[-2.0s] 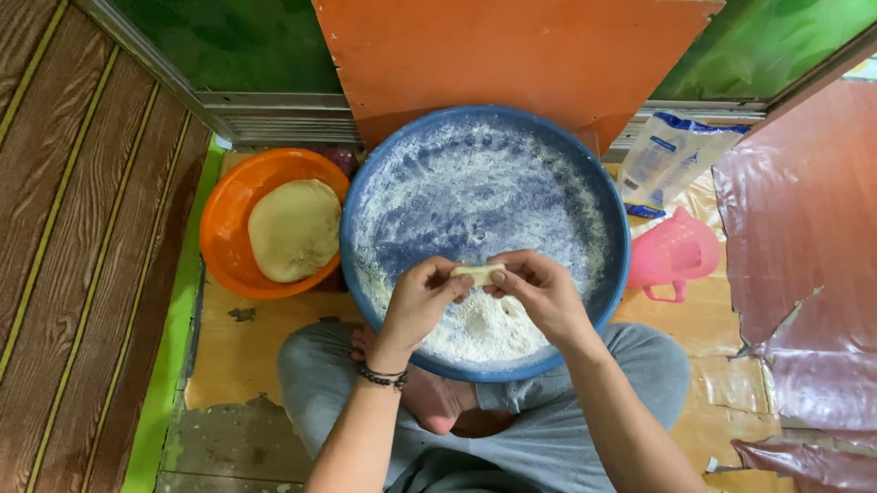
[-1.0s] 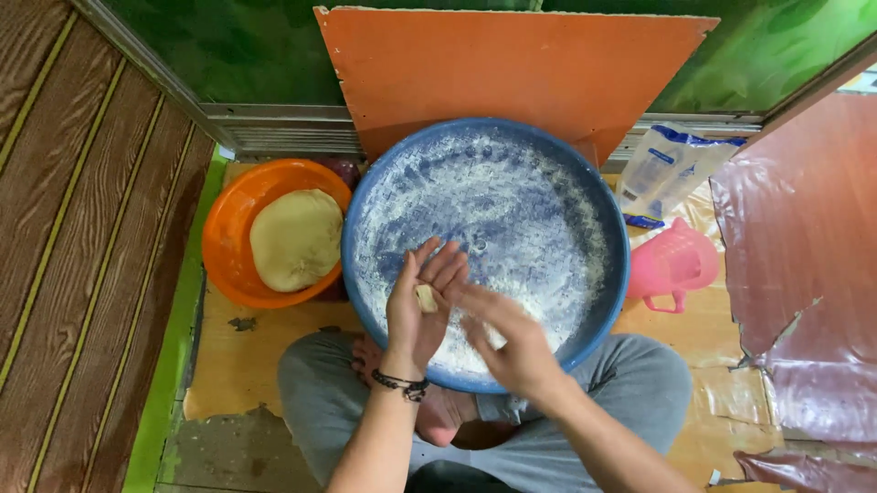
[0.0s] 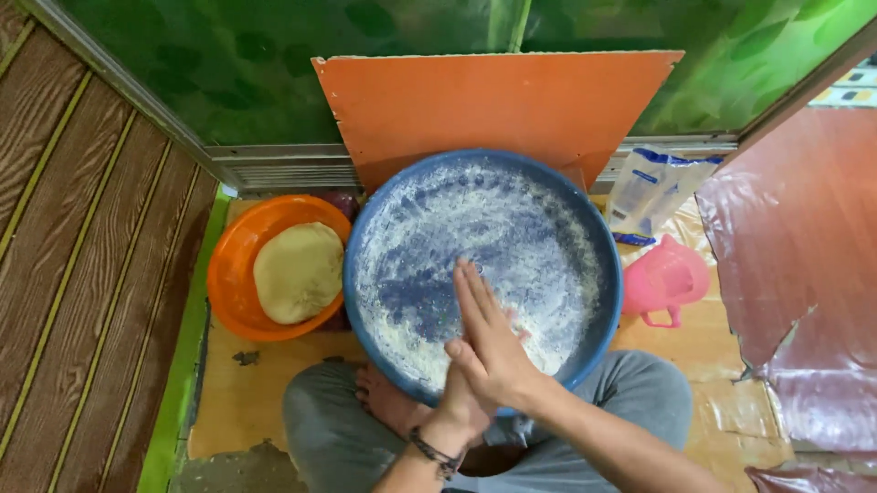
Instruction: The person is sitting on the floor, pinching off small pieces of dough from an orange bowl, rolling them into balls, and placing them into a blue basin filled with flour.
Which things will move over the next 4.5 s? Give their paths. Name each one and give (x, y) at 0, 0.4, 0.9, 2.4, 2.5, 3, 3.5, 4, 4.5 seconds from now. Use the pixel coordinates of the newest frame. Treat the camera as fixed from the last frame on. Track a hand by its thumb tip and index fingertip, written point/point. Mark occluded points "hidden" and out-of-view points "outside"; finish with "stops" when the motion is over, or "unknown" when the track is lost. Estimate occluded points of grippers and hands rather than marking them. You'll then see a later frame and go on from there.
small smooth dough ball: hidden hidden hidden hidden hidden (470, 295) (462, 296) (256, 305) hidden
left hand: (480, 333)/(500, 301) (432, 342)/(451, 274) (445, 345)/(466, 272) (513, 353)/(523, 337) (444, 314)/(499, 294) (455, 285)/(476, 276) (458, 300)/(465, 281) (246, 299)/(251, 288) (292, 282)/(289, 266)
right hand: (447, 344)/(455, 271) (435, 401)/(439, 308) (456, 335)/(475, 261) (471, 340)/(476, 282) (426, 393)/(425, 327) (484, 316)/(486, 282) (478, 302)/(472, 281) (318, 297)/(314, 280) (300, 257)/(300, 219)

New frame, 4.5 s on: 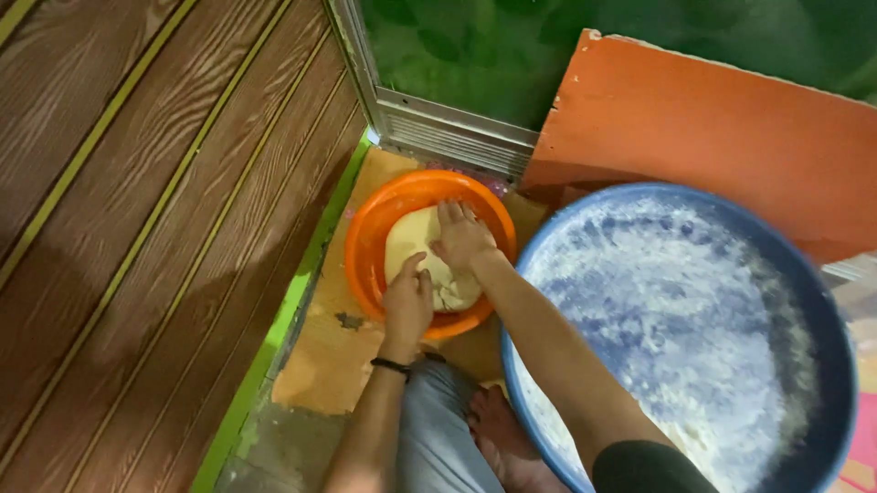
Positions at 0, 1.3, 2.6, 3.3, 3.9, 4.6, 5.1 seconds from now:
ragged medium chunk of dough: hidden hidden hidden (443, 253) (575, 275) (504, 222) (528, 218)
left hand: (426, 275)/(425, 255) (435, 272)/(429, 243) (434, 270)/(424, 241) (436, 266)/(423, 244) (436, 275)/(426, 241) (523, 310)/(517, 286) (445, 219)/(423, 205)
right hand: (433, 245)/(443, 201) (417, 239)/(433, 214) (443, 269)/(430, 229) (452, 263)/(449, 248) (556, 281)/(583, 256) (509, 251)/(541, 212) (576, 217)/(598, 196)

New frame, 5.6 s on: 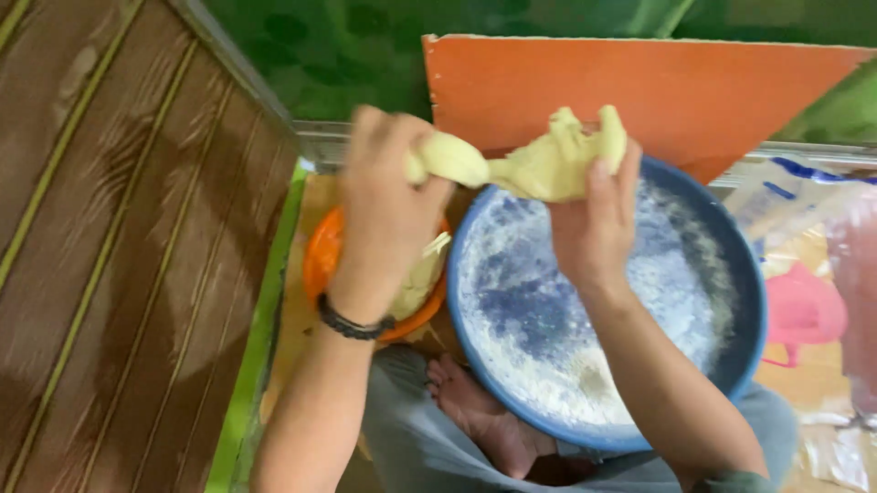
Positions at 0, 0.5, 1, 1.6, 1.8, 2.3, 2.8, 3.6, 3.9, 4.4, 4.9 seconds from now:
ragged medium chunk of dough: (534, 163) (556, 267) (545, 276) (550, 275) (546, 276) (503, 276) (503, 276) (516, 272) (515, 268) (513, 268) (521, 274)
small rough lump of dough: hidden hidden hidden hidden hidden hidden hidden hidden hidden (588, 297) (625, 290)
large blue basin: (607, 301) (607, 301) (607, 301) (607, 301) (607, 301) (586, 293) (571, 279) (583, 290) stops
left hand: (447, 170)/(432, 143) (527, 280)/(529, 266) (569, 287)/(542, 281) (546, 308)/(560, 264) (542, 294)/(539, 269) (463, 262)/(466, 245) (418, 229)/(430, 246) (523, 305)/(535, 250) (512, 272)/(513, 260) (521, 278)/(511, 272) (522, 282)/(505, 248)
right hand: (601, 160)/(602, 128) (573, 261)/(589, 230) (585, 310)/(581, 243) (578, 298)/(577, 270) (593, 299)/(592, 264) (727, 313)/(746, 280) (713, 295)/(726, 258) (529, 289)/(526, 264) (531, 285)/(536, 260) (587, 300)/(581, 290) (635, 294)/(616, 277)

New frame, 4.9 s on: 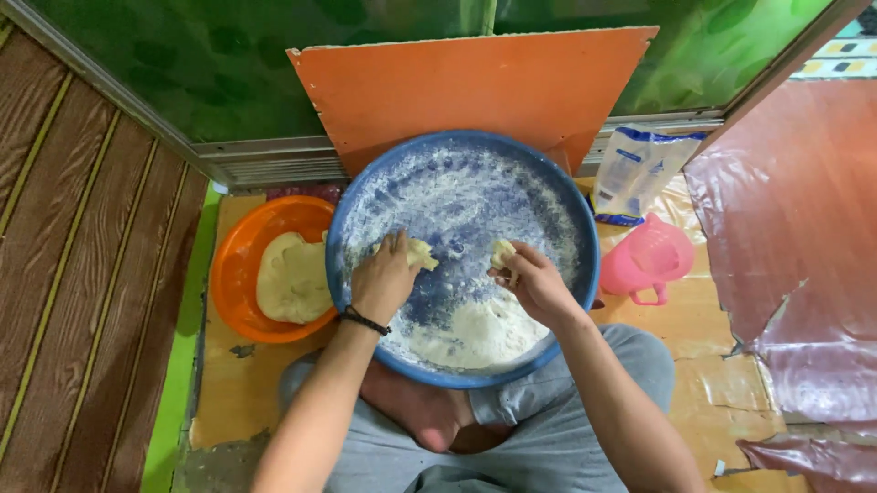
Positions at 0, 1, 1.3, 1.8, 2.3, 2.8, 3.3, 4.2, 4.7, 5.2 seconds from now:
small smooth dough ball: hidden (453, 278) (419, 276) (436, 283) (442, 276) (448, 268) (430, 269) hidden hidden hidden
small rough lump of dough: (502, 253) (506, 268) (526, 254) (503, 256) (487, 262) (487, 267) (524, 238) (528, 232) stops
left hand: (414, 261)/(399, 234) (449, 259)/(460, 245) (406, 251)/(427, 259) (437, 268)/(447, 261) (453, 255)/(466, 254) (475, 259)/(470, 263) (424, 253)/(438, 240) (389, 248)/(415, 259) (398, 228)/(420, 244) (401, 236)/(444, 211)
right hand: (507, 255)/(496, 244) (513, 235)/(509, 262) (510, 242)/(512, 243) (499, 260)/(493, 232) (492, 265)/(486, 244) (482, 270)/(479, 253) (512, 265)/(510, 242) (517, 329)/(499, 300) (515, 289)/(525, 297) (437, 289)/(424, 260)

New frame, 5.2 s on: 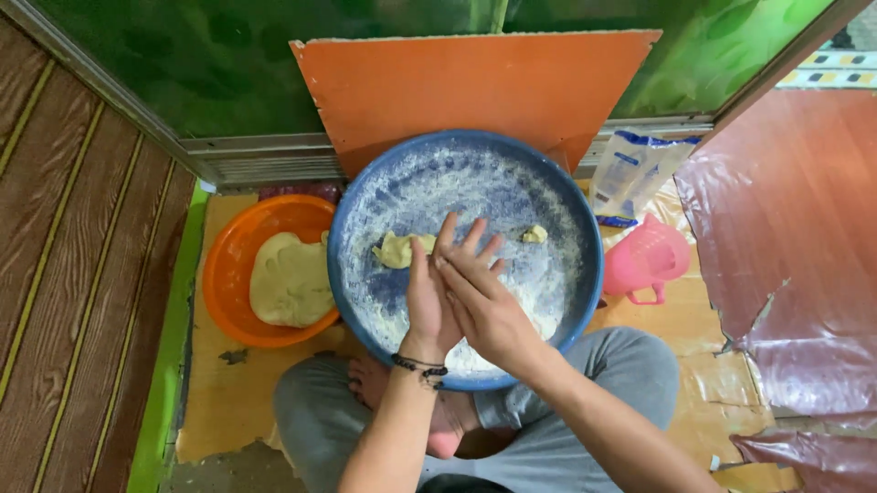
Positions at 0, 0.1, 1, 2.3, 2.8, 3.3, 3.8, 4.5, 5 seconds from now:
small smooth dough ball: hidden hidden (477, 276) hidden hidden hidden hidden (452, 260) (467, 258)
left hand: (411, 236)/(452, 211) (406, 244)/(446, 226) (475, 270)/(478, 265) (434, 240)/(440, 283) (443, 290)/(477, 275) (435, 270)/(475, 238) (478, 285)/(498, 265) (435, 253)/(454, 237) (467, 263)/(465, 240)
right hand: (448, 290)/(435, 260) (452, 291)/(447, 267) (484, 283)/(479, 263) (523, 251)/(525, 226) (444, 283)/(441, 226) (430, 352)/(410, 292) (476, 245)/(469, 215) (510, 277)/(507, 280) (475, 270)/(473, 241)

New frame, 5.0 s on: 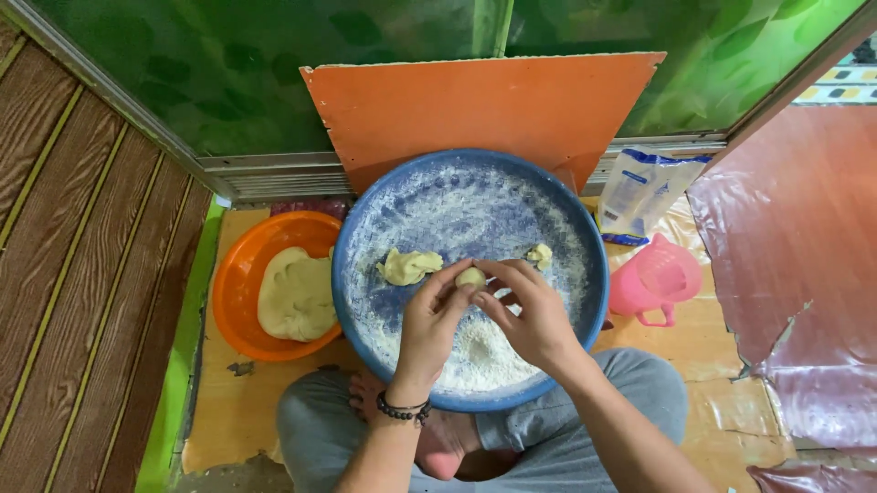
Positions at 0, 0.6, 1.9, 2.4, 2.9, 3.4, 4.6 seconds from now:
small smooth dough ball: (470, 279) (495, 295) (492, 300) (493, 291) (498, 293) (501, 298) (475, 294)
left hand: (470, 285)/(469, 261) (484, 297)/(490, 286) (498, 310)/(498, 321) (498, 306)/(503, 299) (500, 314)/(506, 309) (497, 332)/(508, 312) (470, 295)/(476, 287)
right hand: (478, 292)/(477, 262) (498, 297)/(495, 283) (489, 304)/(470, 292) (500, 263)/(476, 264) (498, 267)/(478, 267) (505, 262)/(484, 266) (508, 286)/(505, 263)

